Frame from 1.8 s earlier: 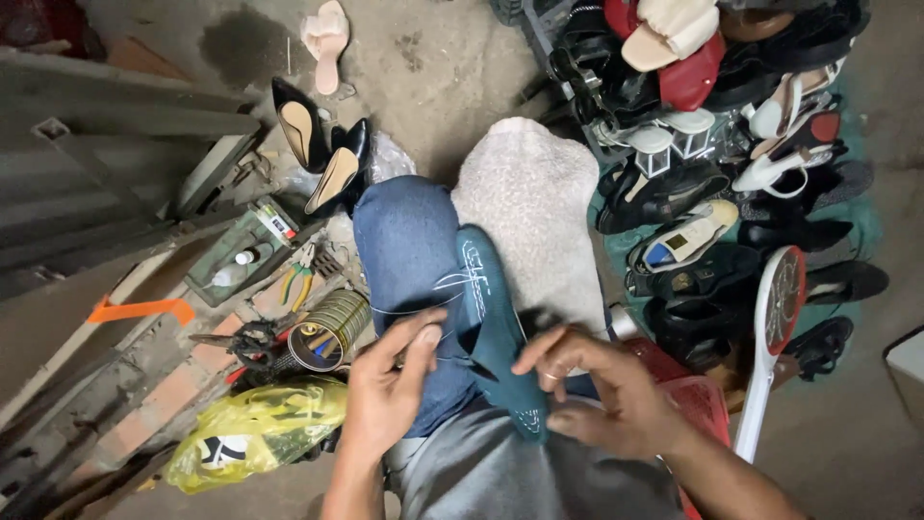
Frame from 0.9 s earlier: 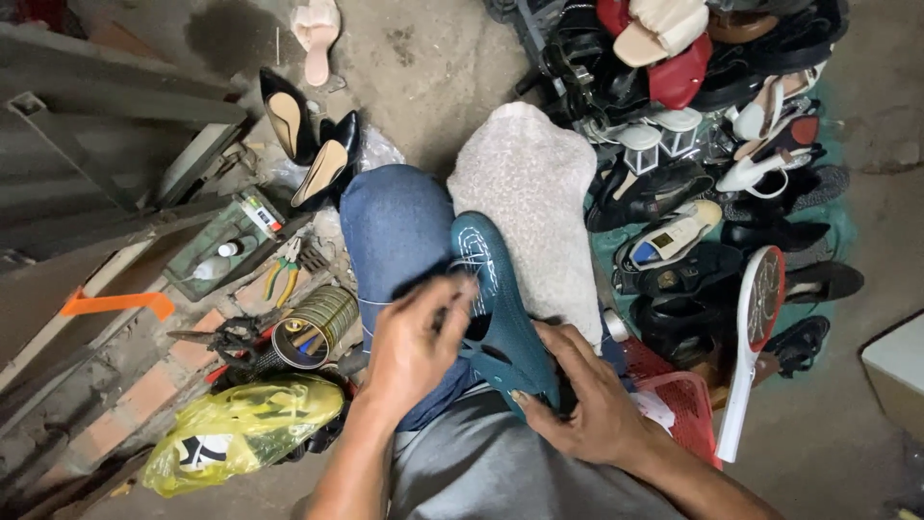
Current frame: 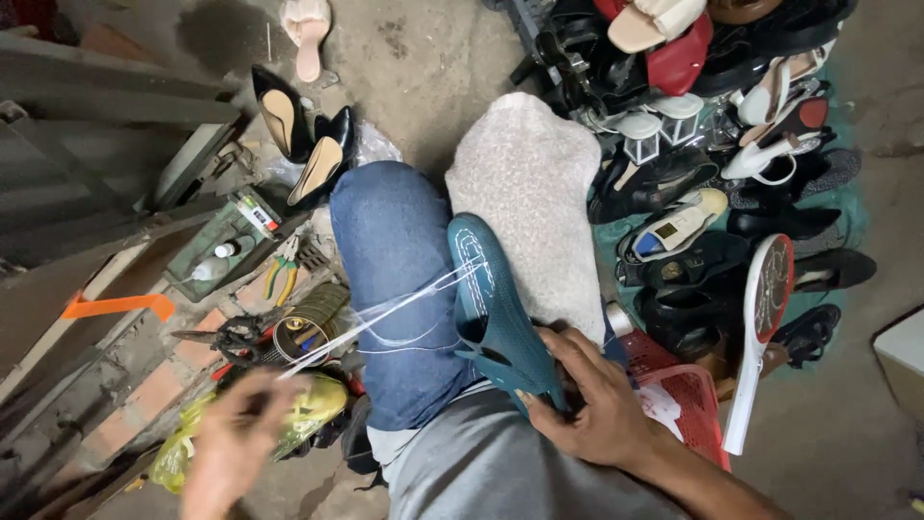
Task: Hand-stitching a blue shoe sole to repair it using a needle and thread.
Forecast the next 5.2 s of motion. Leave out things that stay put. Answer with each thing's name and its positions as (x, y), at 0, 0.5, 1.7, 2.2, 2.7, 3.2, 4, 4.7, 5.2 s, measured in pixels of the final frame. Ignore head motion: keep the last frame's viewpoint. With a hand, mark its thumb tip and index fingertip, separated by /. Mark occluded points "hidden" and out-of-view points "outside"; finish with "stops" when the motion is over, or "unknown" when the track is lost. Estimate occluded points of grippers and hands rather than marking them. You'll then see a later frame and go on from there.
blue rubber sandal: (502, 321) (495, 319) (499, 330) (506, 324) (584, 263) (606, 250) (606, 256) (606, 261) (574, 300)
stitching awl needle: (260, 400) (241, 385) (467, 320) (467, 305) (479, 288) (503, 283) (550, 262) (551, 249) hidden
white thread: (387, 313) (397, 299) (360, 319) (441, 287) stops
left hand: (295, 391)/(308, 380) (257, 368)/(238, 350) (452, 321)/(469, 282) (464, 318)/(475, 279) (481, 308)/(473, 258) (476, 337)/(485, 296) (525, 310)/(536, 272) (520, 302)/(538, 259) (494, 279)/(519, 246)
right hand: (523, 396)/(534, 331) (513, 398)/(521, 332) (635, 343)/(611, 339) (536, 417)/(539, 378) (663, 284)/(631, 281) (696, 269)/(668, 256) (697, 278)/(681, 253) (700, 288)/(669, 259) (591, 373)/(601, 278)

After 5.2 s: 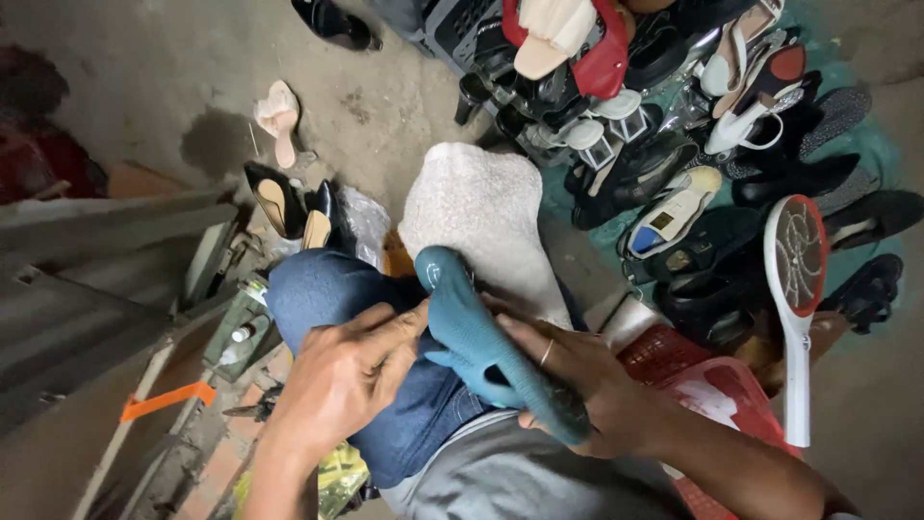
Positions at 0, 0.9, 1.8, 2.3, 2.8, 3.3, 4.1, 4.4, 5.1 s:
blue rubber sandal: (491, 347) (457, 500) outside (380, 404) (408, 309) (411, 354) (408, 358) (409, 359) (412, 343)
white thread: (367, 359) (367, 359) (367, 359) (367, 359) (367, 359) (367, 359) (286, 395) (408, 311) (381, 325)
left hand: (412, 343)/(436, 303) (436, 460)/(444, 428) (348, 458)/(362, 443) (369, 377)/(385, 373) (383, 305)/(398, 278) (384, 339)/(382, 321) (374, 325)/(378, 347) (385, 332)/(386, 349) (378, 373)/(380, 384)
right hand: (516, 419)/(507, 322) outside outside (375, 508)/(365, 398) unknown

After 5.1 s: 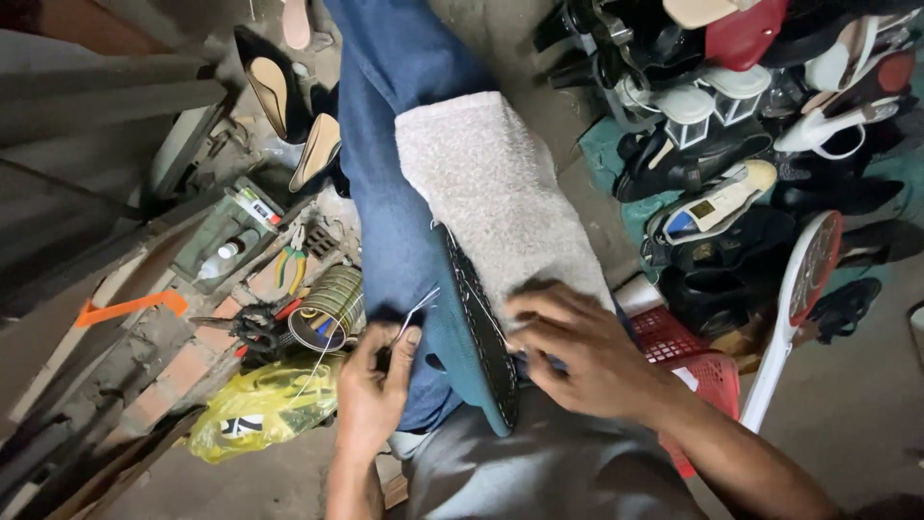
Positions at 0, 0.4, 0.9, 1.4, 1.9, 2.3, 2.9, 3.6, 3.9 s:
blue rubber sandal: (472, 329) (465, 340) (516, 309) (513, 306) (517, 305) (514, 308) (488, 324) stops
stitching awl needle: (403, 326) (392, 336) (455, 315) (454, 295) (480, 302) (449, 316) (456, 329) (466, 344) (472, 343)
white thread: (430, 296) (421, 293) (461, 281) (465, 267) (467, 264) (467, 264) (390, 319) (370, 322) (382, 318)
left hand: (411, 342)/(408, 349) (406, 344)/(405, 373) (455, 319)/(467, 311) (455, 289)/(446, 307) (455, 287)/(466, 271) (465, 316)/(471, 301) (235, 424)/(225, 451) (446, 334)/(458, 313) (448, 333)/(463, 299)
right hand: (529, 347)/(515, 351) (483, 481)/(465, 364) (566, 350)/(552, 297) (562, 343)/(550, 296) (568, 345)/(554, 296) (560, 352)/(547, 305) (519, 425)/(517, 317) (688, 347)/(673, 373) (622, 322)/(618, 339)

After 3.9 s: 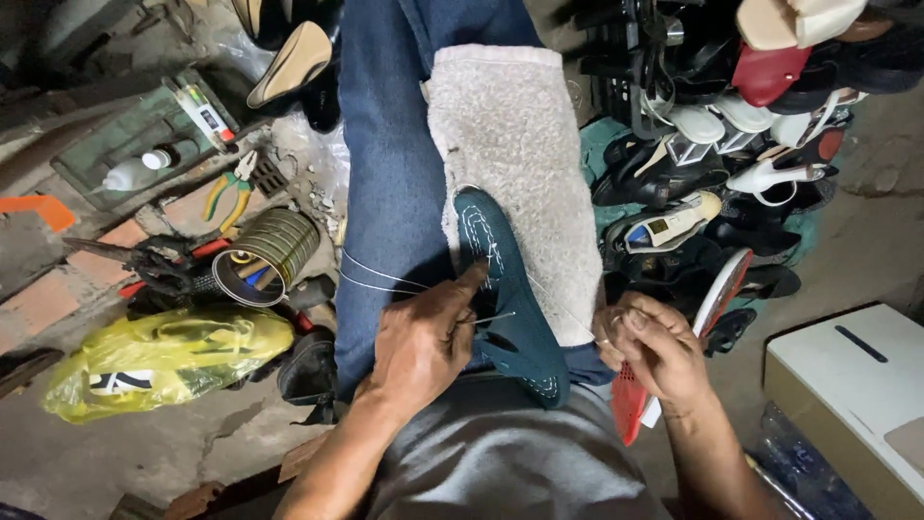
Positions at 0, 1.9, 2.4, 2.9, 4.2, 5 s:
blue rubber sandal: (511, 298) hidden (378, 283) (367, 359) (613, 249) (604, 243)
stitching awl needle: (488, 319) hidden hidden (447, 294) (552, 273) (569, 252)
white thread: (378, 277) hidden (637, 260) (475, 264) (433, 265) (433, 265)

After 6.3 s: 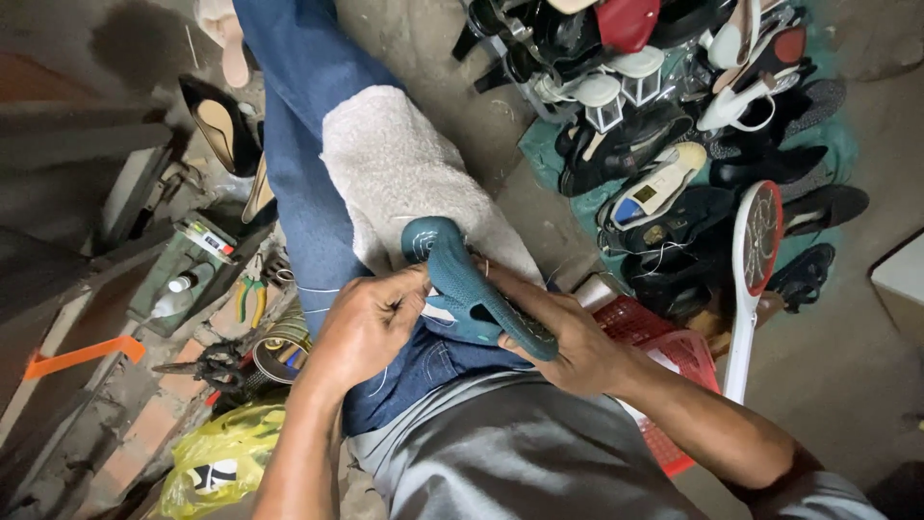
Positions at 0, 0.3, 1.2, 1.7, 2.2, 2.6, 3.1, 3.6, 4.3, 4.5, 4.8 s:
blue rubber sandal: (474, 289) (471, 297) (384, 312) (383, 316) (383, 305) (375, 302) (377, 328) (368, 332) (450, 275) (480, 247) (475, 241)
stitching awl needle: hidden hidden hidden hidden (392, 254) (384, 248) (374, 269) (376, 280) (379, 296) (374, 284) (401, 299)
white thread: (318, 299) (318, 299) (457, 258) (398, 255) (393, 258) (387, 252) (378, 270) (385, 284) (403, 326) (406, 313) (420, 277)
left hand: (417, 291)/(438, 292) (420, 294)/(437, 291) (373, 290)/(374, 287) (374, 292)/(373, 282) (372, 283)/(370, 277) (359, 288)/(360, 282) (351, 313)/(354, 313) (324, 356)/(320, 373) (409, 303)/(379, 307) (385, 288)/(380, 304) (412, 299)/(414, 308)
right hand: (505, 335)/(485, 270) (508, 341)/(481, 278) (516, 229)/(514, 208) (422, 284)/(421, 288) (402, 265)/(377, 235) (413, 257)/(386, 256) (404, 272)/(385, 273) (429, 306)/(415, 295) (466, 326)/(461, 258) (523, 252)/(523, 277) (533, 227)/(543, 278)

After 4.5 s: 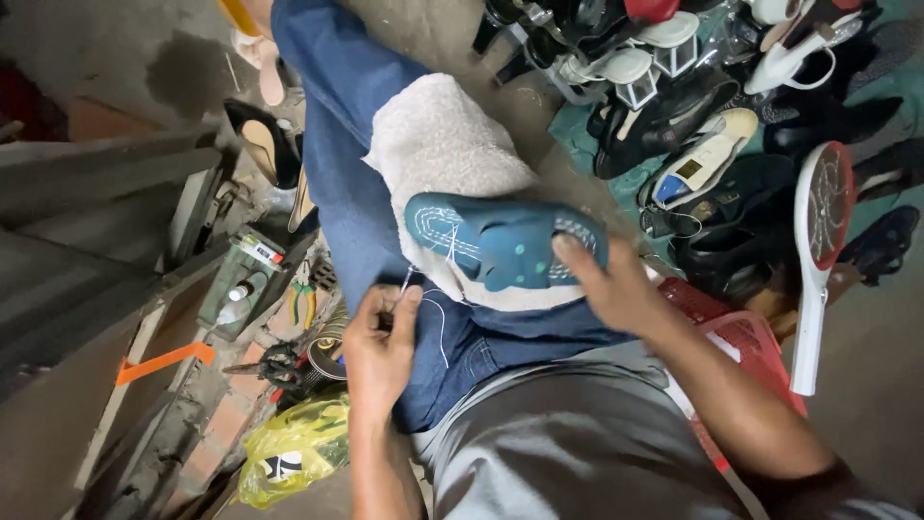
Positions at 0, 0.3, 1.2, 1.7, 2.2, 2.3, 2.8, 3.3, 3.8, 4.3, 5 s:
blue rubber sandal: (505, 241) (501, 235) (494, 237) (489, 242) (488, 242) (488, 242) (490, 238) (481, 251) (472, 270) (473, 265) (463, 272)
stitching awl needle: (404, 285) (431, 298) (431, 285) (419, 301) (422, 277) (422, 279) (421, 292) (421, 304) (434, 305) (445, 299) (447, 306)
white thread: (439, 311) (449, 273) (442, 250) (446, 252) (443, 247) (441, 252) (361, 324) (390, 286) (354, 323) (578, 250) (378, 322)
left hand: (415, 288)/(411, 304) (441, 297)/(444, 306) (434, 273)/(427, 279) (441, 283)/(448, 297) (447, 263)/(447, 256) (443, 289)/(451, 283) (245, 464)/(243, 484) (418, 293)/(390, 262) (436, 311)/(448, 294) (439, 302)/(442, 267) (441, 306)/(443, 270)
right hand: (549, 243)/(551, 268) (559, 216)/(574, 267) (549, 234)/(552, 241) (536, 250)/(542, 230) (540, 248)/(567, 271) (540, 247)/(572, 276) (549, 246)/(573, 276) (520, 268)/(549, 293) (536, 264)/(541, 262) (721, 188)/(675, 219) (565, 324)/(581, 326)

